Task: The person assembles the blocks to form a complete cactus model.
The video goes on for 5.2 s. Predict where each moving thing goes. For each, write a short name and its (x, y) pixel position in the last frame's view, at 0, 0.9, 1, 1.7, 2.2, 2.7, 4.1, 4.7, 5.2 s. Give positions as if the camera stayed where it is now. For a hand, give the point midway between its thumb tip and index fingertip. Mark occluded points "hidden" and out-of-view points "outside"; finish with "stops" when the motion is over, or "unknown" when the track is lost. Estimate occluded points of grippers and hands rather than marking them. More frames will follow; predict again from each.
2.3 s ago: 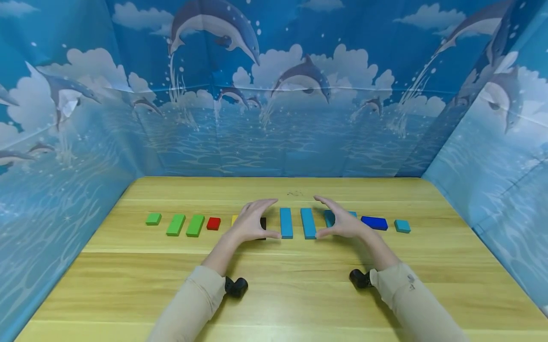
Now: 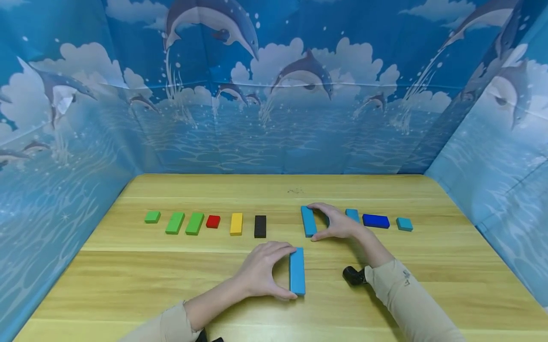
long light blue block: (297, 272) (302, 310) stops
long light blue block: (308, 221) (309, 222) (309, 222) (309, 222) (303, 238) (300, 253) (299, 264) stops
left hand: (306, 272) (311, 310) (311, 312) (311, 315) (311, 315) (311, 314) (309, 288) stops

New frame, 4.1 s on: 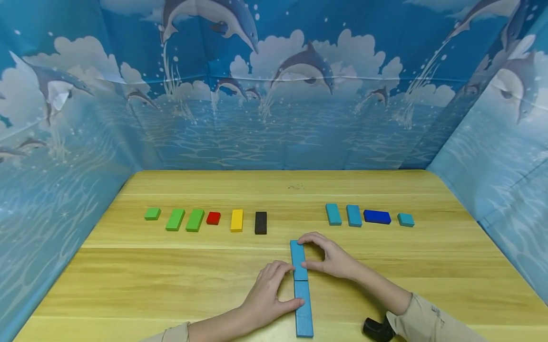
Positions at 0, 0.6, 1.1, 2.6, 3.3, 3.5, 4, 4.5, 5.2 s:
small light blue square block: (406, 219) (406, 219) (406, 219) (406, 219) (406, 219) (398, 212) (344, 211) (302, 225) (297, 231)
right hand: (307, 253) (308, 255) (308, 256) (420, 217) (418, 218) (409, 212) (354, 212) (313, 225) (307, 232)

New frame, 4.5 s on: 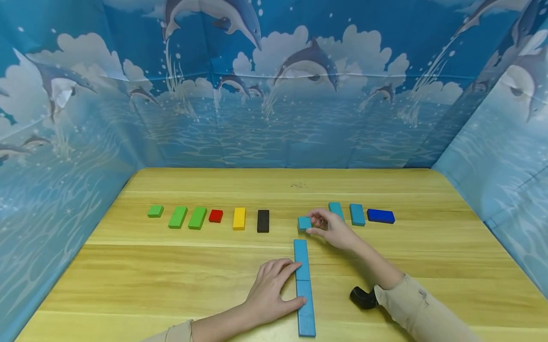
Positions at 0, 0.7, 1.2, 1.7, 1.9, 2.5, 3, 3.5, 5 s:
dark blue block: (381, 217) (381, 217) (381, 217) (381, 217) (381, 217) (381, 217) (381, 217) (381, 216) (327, 249)
right hand: (316, 223) (310, 231) (310, 231) (311, 232) (311, 232) (339, 207) (394, 207) (398, 214) (344, 248)

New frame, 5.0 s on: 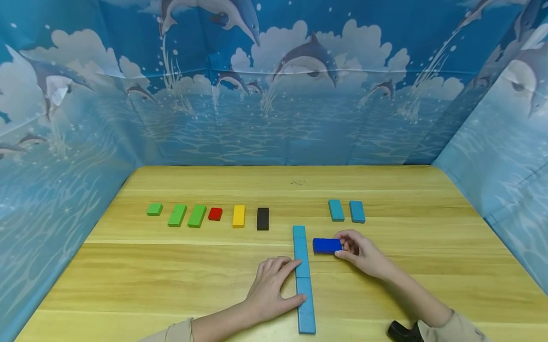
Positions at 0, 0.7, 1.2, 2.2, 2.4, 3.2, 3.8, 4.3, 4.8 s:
medium light blue block: (337, 210) (337, 210) (337, 210) (337, 210) (337, 210) (331, 213) (326, 229) stops
right hand: (344, 246) (338, 251) (337, 254) (348, 207) (347, 208) (340, 213) (335, 229) stops

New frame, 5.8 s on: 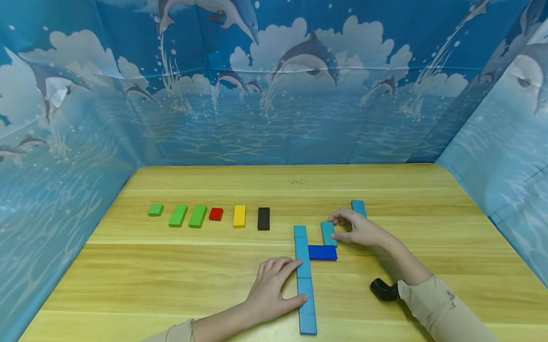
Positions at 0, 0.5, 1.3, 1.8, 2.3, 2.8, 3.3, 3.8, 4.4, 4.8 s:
medium light blue block: (359, 209) (359, 209) (359, 211) (333, 207) (325, 209) stops
right hand: (338, 228) (364, 206) (370, 210) (344, 206) (336, 208) (336, 205) (337, 208) (336, 209) (335, 218) (336, 222)

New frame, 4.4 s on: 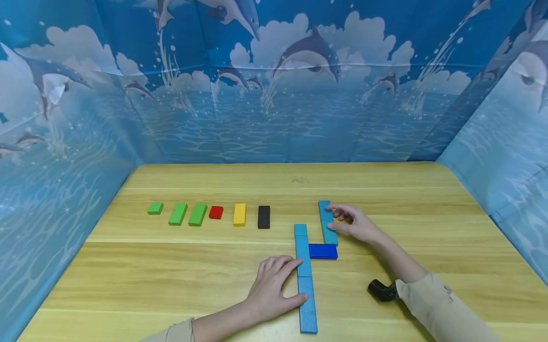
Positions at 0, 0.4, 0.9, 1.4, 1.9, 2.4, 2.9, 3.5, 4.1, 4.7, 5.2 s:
black block: (264, 217) (264, 217) (264, 217) (264, 217) (264, 217) (264, 217) (283, 209) (295, 206) (297, 208) (299, 213) (299, 214)
left hand: (315, 276) (315, 276) (293, 238) (273, 214) (273, 216) (273, 217) (292, 209) (305, 206) (304, 203) (306, 209) (306, 210)

